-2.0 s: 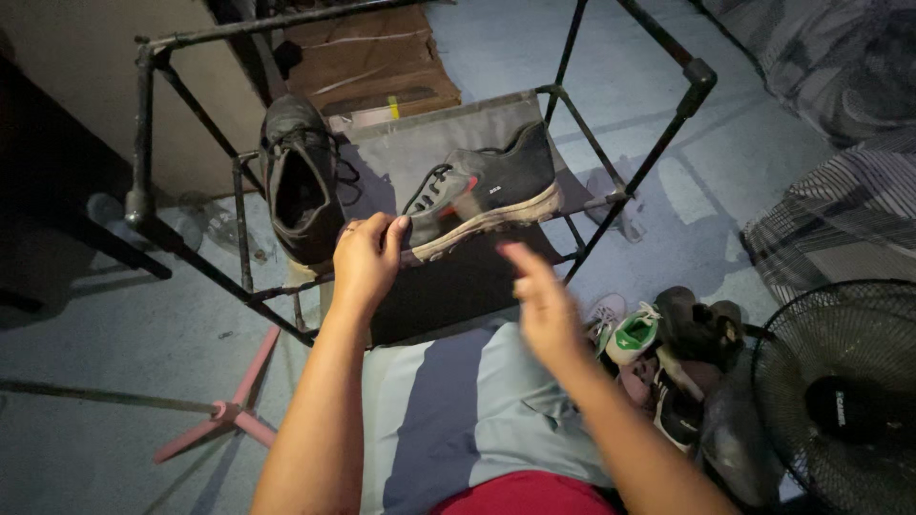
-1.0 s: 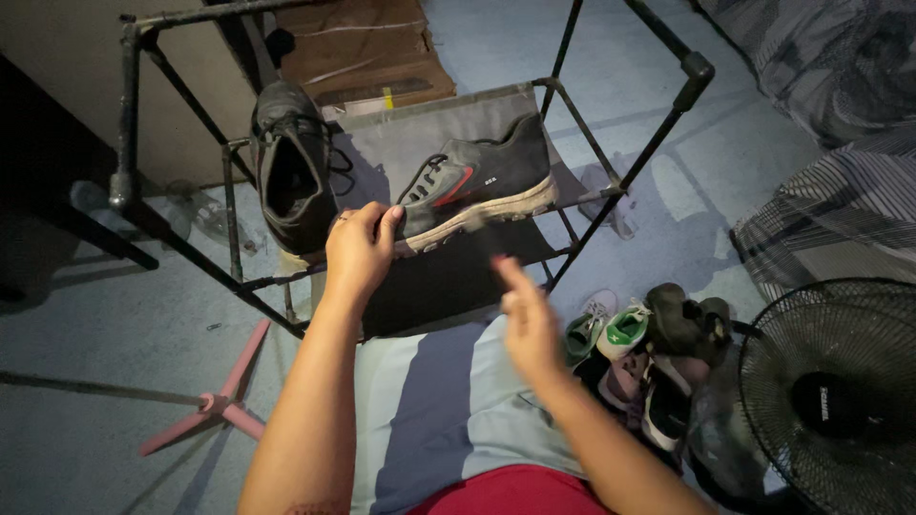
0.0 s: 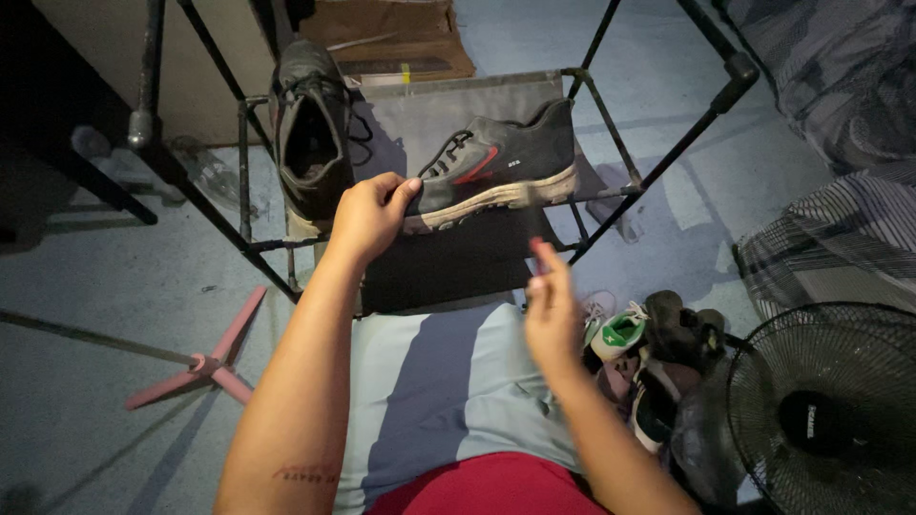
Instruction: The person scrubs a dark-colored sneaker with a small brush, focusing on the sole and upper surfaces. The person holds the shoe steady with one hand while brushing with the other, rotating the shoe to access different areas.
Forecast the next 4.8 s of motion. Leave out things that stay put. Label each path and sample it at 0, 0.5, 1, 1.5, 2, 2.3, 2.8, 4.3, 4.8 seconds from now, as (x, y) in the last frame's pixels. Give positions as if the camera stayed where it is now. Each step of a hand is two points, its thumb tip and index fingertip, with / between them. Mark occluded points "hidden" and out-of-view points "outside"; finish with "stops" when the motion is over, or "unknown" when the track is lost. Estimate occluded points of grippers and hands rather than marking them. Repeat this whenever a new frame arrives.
gray and pink toothbrush: (537, 240) (563, 215) (591, 206) (449, 253) (612, 220) (594, 223) (588, 230) (496, 217) (642, 183)
right hand: (533, 282)/(540, 247) (561, 257)/(566, 221) (588, 244)/(596, 212) (480, 283)/(472, 249) (609, 258)/(617, 227) (594, 262)/(599, 230) (586, 265)/(592, 233) (522, 255)/(515, 219) (641, 228)/(649, 196)

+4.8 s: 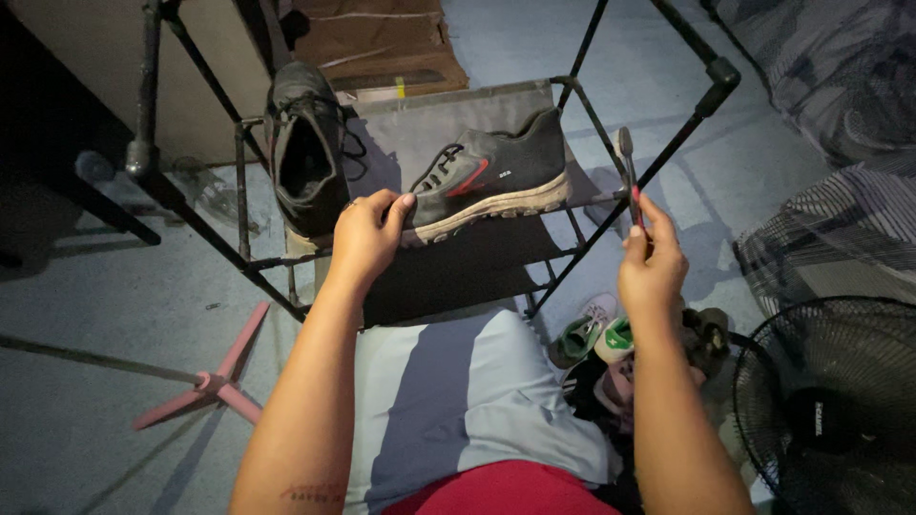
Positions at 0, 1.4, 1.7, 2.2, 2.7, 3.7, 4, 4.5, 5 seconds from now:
gray and pink toothbrush: (633, 187) (477, 206) (609, 210) (594, 219) (475, 265) (587, 219) (584, 223) (456, 266) (583, 218)
right hand: (634, 232)/(640, 201) (506, 244)/(495, 209) (608, 246)/(615, 216) (596, 255)/(599, 224) (492, 298)/(490, 265) (591, 256)/(596, 225) (588, 259)/(592, 228) (490, 292)/(479, 260) (587, 251)/(591, 221)

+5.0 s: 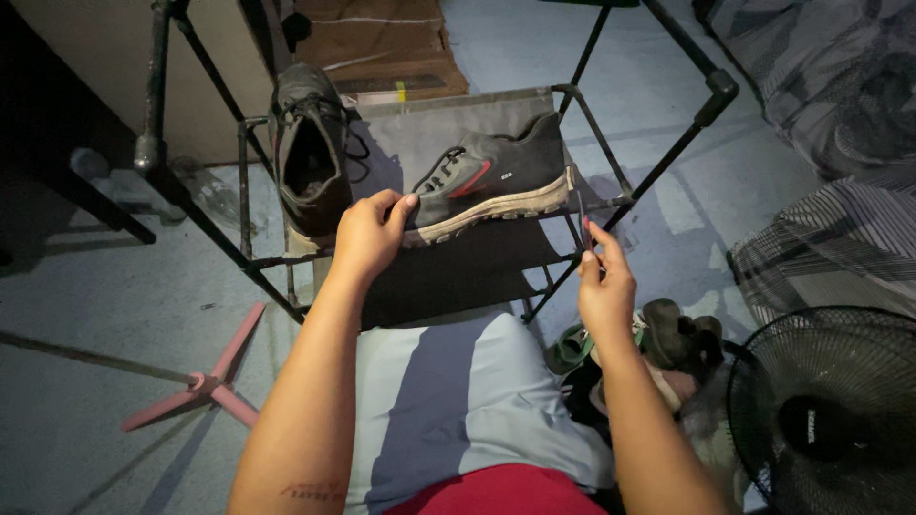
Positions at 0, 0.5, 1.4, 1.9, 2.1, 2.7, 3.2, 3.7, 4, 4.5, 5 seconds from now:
gray and pink toothbrush: (584, 220) (533, 214) (583, 199) (506, 187) (455, 219) (585, 227) (574, 237) (440, 283) (467, 260) (460, 248) (596, 197)
right hand: (588, 254)/(591, 223) (541, 252)/(541, 220) (590, 233)/(592, 203) (523, 226)/(512, 193) (483, 244)/(472, 212) (585, 262)/(591, 232) (572, 271)/(579, 239) (466, 312)/(456, 279) (486, 294)/(479, 259) (482, 278)/(473, 244) (603, 228)/(607, 196)

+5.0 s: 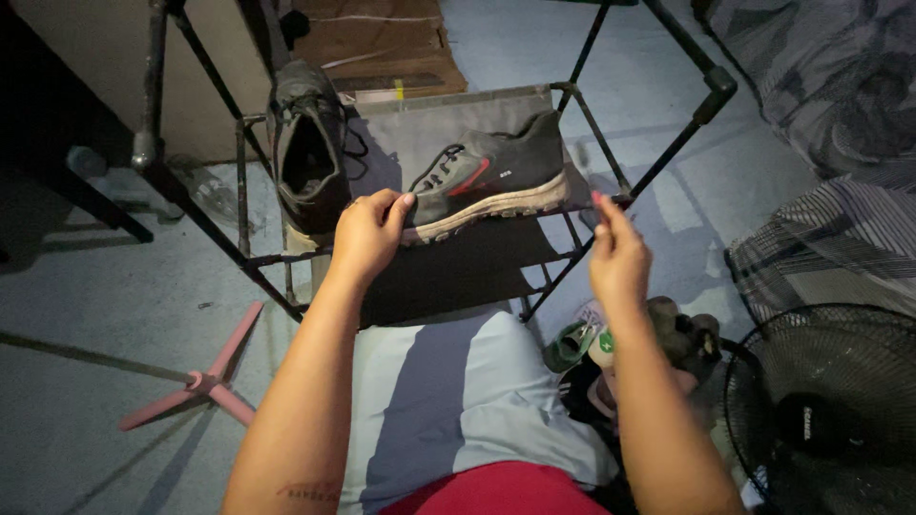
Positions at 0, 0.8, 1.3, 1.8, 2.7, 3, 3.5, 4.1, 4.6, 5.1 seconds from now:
gray and pink toothbrush: (594, 195) (488, 229) (596, 218) (428, 260) (577, 215) (478, 255) (572, 182) (483, 255) (495, 242) (583, 192)
left hand: (410, 197)/(403, 203) (419, 228)/(416, 219) (432, 242)/(414, 225) (434, 248)/(361, 196) (422, 233)/(419, 221) (417, 229)/(414, 218) stops
right hand: (601, 225)/(605, 193) (518, 256)/(505, 227) (612, 257)/(615, 222) (464, 290)/(448, 260) (587, 257)/(585, 223) (512, 286)/(501, 257) (599, 216)/(590, 186) (519, 281)/(505, 248) (528, 268)/(515, 238) (597, 232)/(603, 199)

